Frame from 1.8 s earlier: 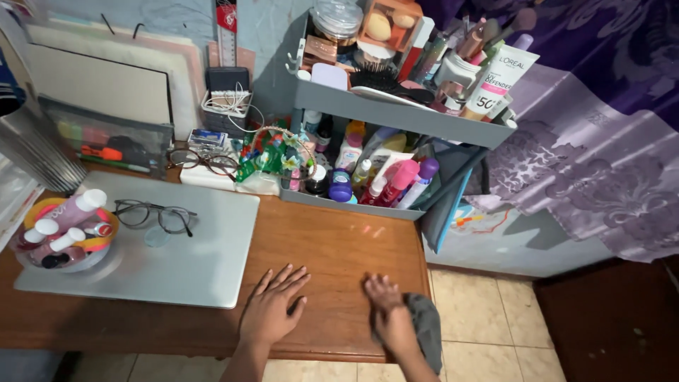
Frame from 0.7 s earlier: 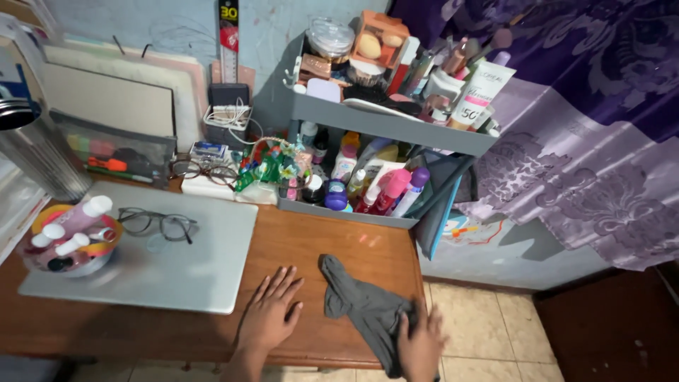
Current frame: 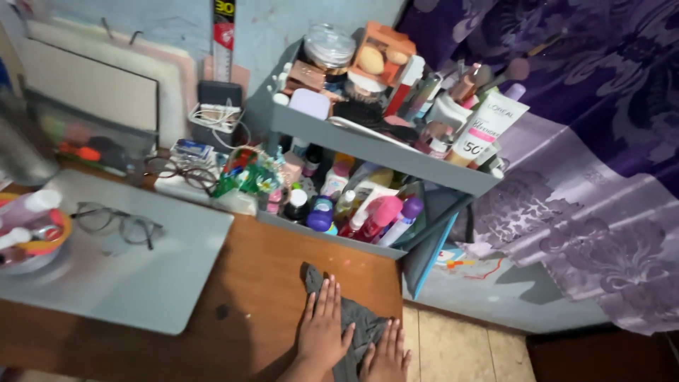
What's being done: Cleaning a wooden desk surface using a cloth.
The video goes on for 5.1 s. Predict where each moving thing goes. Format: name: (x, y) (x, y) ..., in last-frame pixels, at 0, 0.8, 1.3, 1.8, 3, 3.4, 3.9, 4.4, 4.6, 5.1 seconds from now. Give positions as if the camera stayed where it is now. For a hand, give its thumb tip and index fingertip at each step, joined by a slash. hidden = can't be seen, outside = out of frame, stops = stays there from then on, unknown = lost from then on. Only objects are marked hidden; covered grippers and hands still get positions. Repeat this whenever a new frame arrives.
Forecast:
dark gray cloth: (359, 327) (352, 349) outside outside outside outside outside outside outside outside
left hand: (353, 323)/(335, 283) (349, 323)/(365, 308) outside outside (233, 375)/(241, 343) (235, 379)/(244, 346) (231, 374)/(244, 340) (233, 376)/(243, 346) (228, 381)/(248, 352) outside
right hand: (371, 343)/(391, 320) (371, 332)/(387, 308) outside/(351, 368) outside (236, 376)/(246, 340) outside/(244, 347) outside/(241, 353) outside/(244, 373) outside/(247, 367) outside

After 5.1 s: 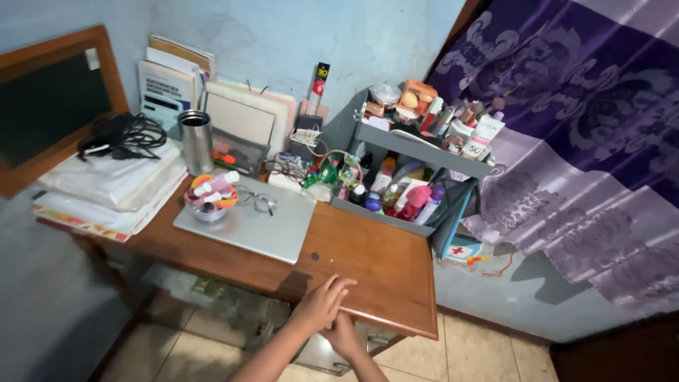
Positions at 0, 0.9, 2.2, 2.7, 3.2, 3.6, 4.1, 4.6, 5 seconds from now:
dark gray cloth: (317, 321) (358, 318) (352, 349) (357, 326) (364, 320) (360, 307) (348, 301) (343, 271) (343, 219)
left hand: (346, 293)/(353, 281) (352, 335)/(346, 324) (354, 349)/(335, 306) (362, 316)/(351, 274) (366, 316)/(371, 275) (366, 300)/(359, 270) (353, 275)/(337, 251) (344, 269)/(336, 242) (333, 232)/(335, 214)
right hand: (315, 329)/(321, 310) (382, 274)/(390, 268) (364, 328)/(372, 303) (373, 325)/(376, 294) (369, 306)/(373, 282) (370, 291)/(383, 264) (344, 325)/(357, 266) (342, 264)/(347, 250) (348, 231)/(348, 215)

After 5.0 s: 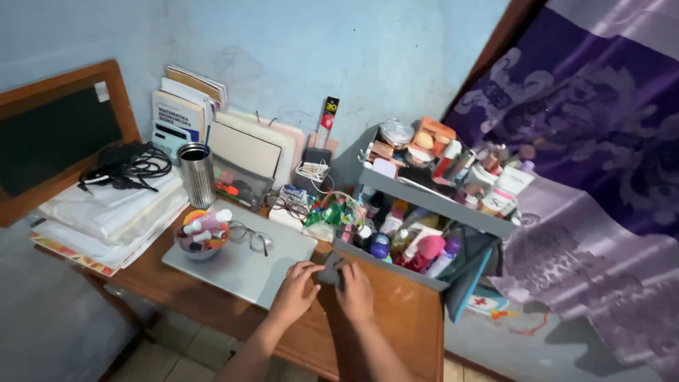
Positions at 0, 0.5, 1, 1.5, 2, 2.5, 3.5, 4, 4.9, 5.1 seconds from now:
dark gray cloth: (331, 272) (331, 283) (332, 264) (331, 246) (334, 277) (315, 316) (316, 311) (335, 267) (365, 257) (379, 263)
left hand: (317, 287)/(321, 267) (324, 304)/(325, 278) (327, 293)/(322, 268) (327, 272)/(323, 246) (318, 302)/(322, 275) (293, 348)/(303, 316) (295, 336)/(303, 305) (319, 289)/(320, 263) (349, 282)/(352, 256) (367, 281)/(368, 262)
right hand: (338, 285)/(339, 267) (339, 298)/(335, 278) (326, 283)/(322, 262) (326, 269)/(326, 247) (323, 294)/(327, 272) (301, 334)/(309, 310) (300, 326)/(308, 303) (322, 284)/(325, 262) (354, 274)/(355, 255) (366, 277)/(371, 261)

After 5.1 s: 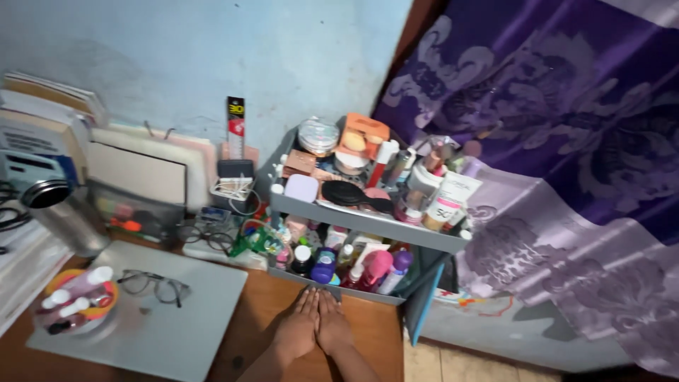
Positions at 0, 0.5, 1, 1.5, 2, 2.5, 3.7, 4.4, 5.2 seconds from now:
dark gray cloth: (329, 293) (374, 306) (388, 316) (366, 337) (292, 339) (253, 307) (261, 367) (274, 352) (261, 332)
left hand: (315, 320)/(316, 294) (360, 334)/(365, 305) (368, 342)/(379, 312) (309, 370)/(327, 348) (230, 342)/(242, 317) (225, 333)/(229, 306) outside/(253, 357) (248, 374)/(262, 350) (48, 358)/(56, 351)
right hand: (315, 313)/(320, 290) (364, 325)/(369, 302) (375, 331)/(384, 309) (344, 340)/(369, 321) (272, 355)/(293, 331) (229, 330)/(238, 305) outside/(267, 361) (279, 373)/(272, 336) (164, 329)/(162, 307)

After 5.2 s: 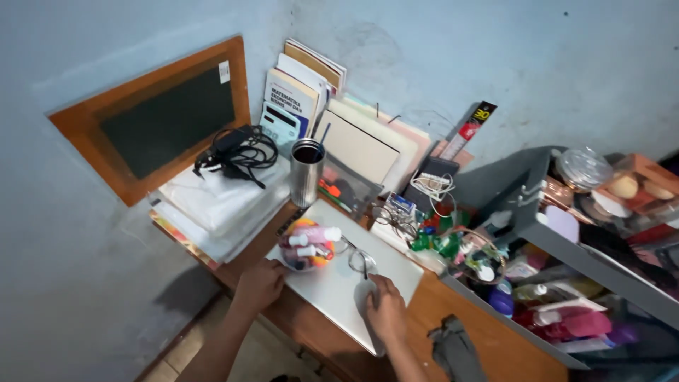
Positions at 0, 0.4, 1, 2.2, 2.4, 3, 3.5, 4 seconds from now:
closed silver laptop: (345, 274) (346, 274) (343, 276) (322, 281) (322, 281) (320, 271) (315, 274) (308, 268)
orange-rimmed bowl of nail polish bottles: (307, 246) (309, 246) (305, 253) (281, 289) (280, 290) (282, 294) (282, 304) (285, 293)
thin gray-framed eyeglasses: (355, 258) (352, 254) (349, 257) (322, 263) (322, 262) (314, 254) (305, 257) (303, 250)
left hand: (281, 277)/(285, 273) (275, 251)/(276, 242) (275, 260)/(276, 246) (252, 314)/(251, 298) (251, 315)/(253, 298) (263, 317)/(256, 303) (269, 330)/(256, 319) (275, 328)/(257, 319)
right hand: (370, 294)/(371, 274) (392, 294)/(411, 278) (391, 293)/(421, 284) (375, 266)/(388, 245) (374, 263)/(385, 243) (367, 240)/(376, 214) (354, 237)/(356, 211) (345, 227)/(349, 206)

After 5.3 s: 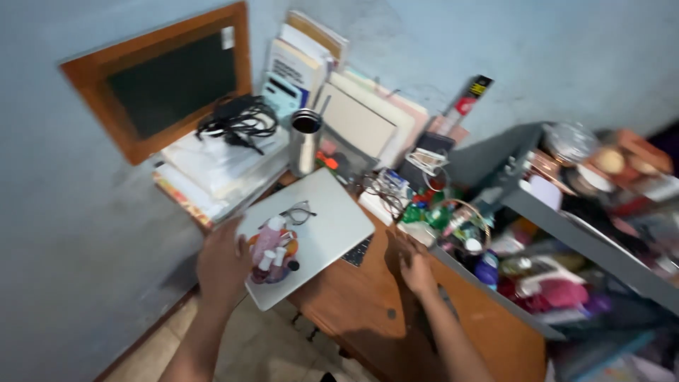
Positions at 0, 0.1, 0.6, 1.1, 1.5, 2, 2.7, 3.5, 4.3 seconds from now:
dark gray cloth: (446, 302) (446, 302) (418, 312) (350, 328) (354, 311) (389, 254) (384, 277) (350, 322) (381, 265)
left hand: (241, 240)/(238, 217) (274, 242)/(276, 225) (365, 317)/(382, 302) (331, 329)/(348, 304) (344, 326)/(345, 301) (387, 262)/(385, 243) (376, 289)/(376, 268) (331, 344)/(340, 316) (374, 280)/(376, 258)
right hand: (402, 256)/(402, 237) (411, 268)/(414, 251) (412, 322)/(429, 307) (338, 338)/(353, 310) (345, 326)/(358, 305) (386, 260)/(395, 244) (378, 286)/(387, 268) (338, 341)/(347, 317) (377, 272)/(385, 255)

